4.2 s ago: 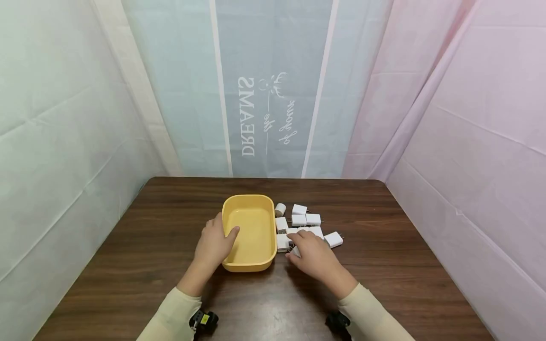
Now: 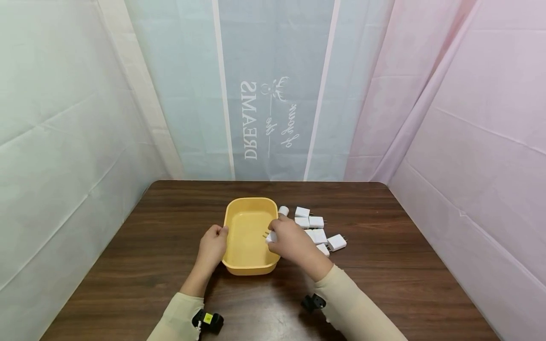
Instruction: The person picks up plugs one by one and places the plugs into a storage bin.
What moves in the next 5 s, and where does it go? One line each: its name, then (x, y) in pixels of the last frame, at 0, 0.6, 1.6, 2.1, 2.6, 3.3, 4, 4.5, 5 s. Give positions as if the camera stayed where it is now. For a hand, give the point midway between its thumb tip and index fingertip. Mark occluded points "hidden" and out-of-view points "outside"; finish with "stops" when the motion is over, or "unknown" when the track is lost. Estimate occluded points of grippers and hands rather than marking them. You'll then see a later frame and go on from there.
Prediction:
white plug adapter: (272, 237) (259, 239) (241, 250) (239, 253) (238, 253) (237, 254) (239, 253) stops
right hand: (273, 239) (262, 240) (244, 254) (244, 259) (243, 258) (241, 258) (241, 253) (245, 251) (251, 248)

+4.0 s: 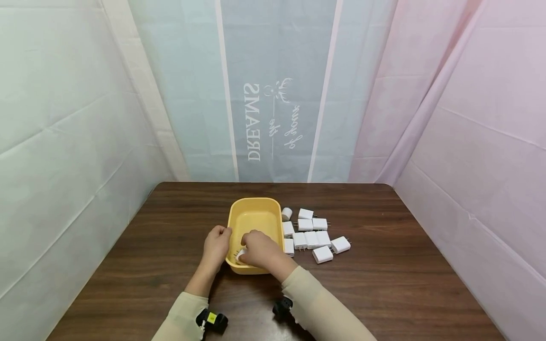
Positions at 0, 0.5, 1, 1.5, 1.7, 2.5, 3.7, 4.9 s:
right hand: (244, 255) (248, 252) (253, 249) (262, 250) (267, 249) (289, 249) (311, 250) (326, 257)

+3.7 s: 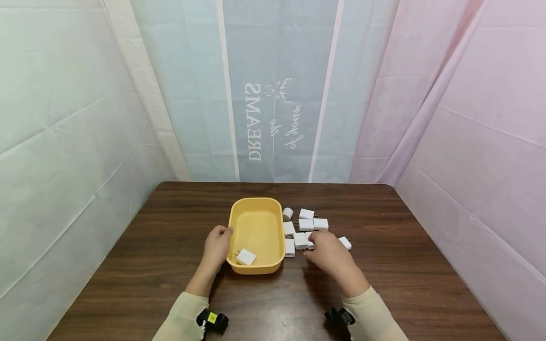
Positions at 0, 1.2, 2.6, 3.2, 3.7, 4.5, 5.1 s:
white plug adapter: hidden (319, 252) (319, 251) (320, 251) (318, 252) (303, 245) (290, 247)
right hand: (312, 250) (327, 257) (329, 255) (330, 256) (327, 256) (308, 245) (292, 246)

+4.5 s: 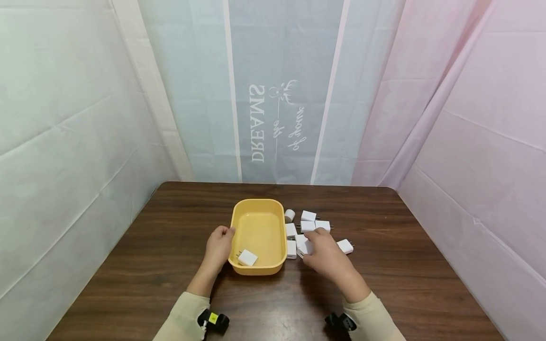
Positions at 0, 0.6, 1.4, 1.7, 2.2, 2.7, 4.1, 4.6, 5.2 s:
white plug adapter: (305, 247) (292, 249) (274, 247) (273, 247) (270, 248) (268, 251) (266, 255) stops
right hand: (310, 248) (294, 248) (277, 246) (275, 247) (272, 249) (272, 252) (269, 260) stops

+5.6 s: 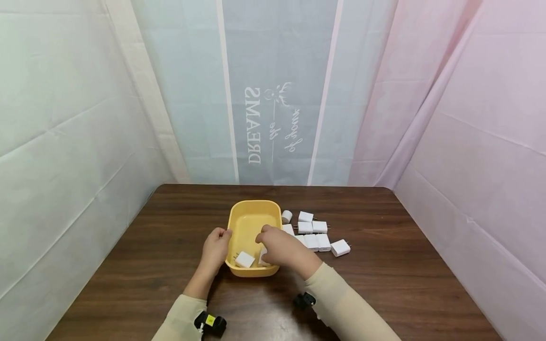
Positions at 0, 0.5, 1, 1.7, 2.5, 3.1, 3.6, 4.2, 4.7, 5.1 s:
white plug adapter: hidden (289, 253) (289, 253) (289, 253) (287, 247) (285, 250) (293, 240) (273, 232) (255, 239) (253, 244)
right hand: (264, 253) (271, 238) (288, 237) (294, 250) (291, 254) (289, 255) (298, 242) (276, 235) (258, 242) (257, 247)

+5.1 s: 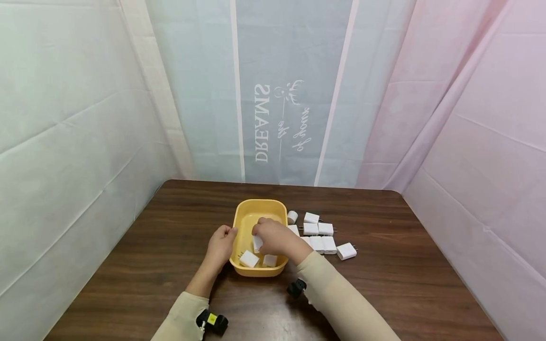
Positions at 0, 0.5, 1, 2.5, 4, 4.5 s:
right hand: (261, 247) (260, 249) (259, 250) (293, 227) (306, 249) (306, 245)

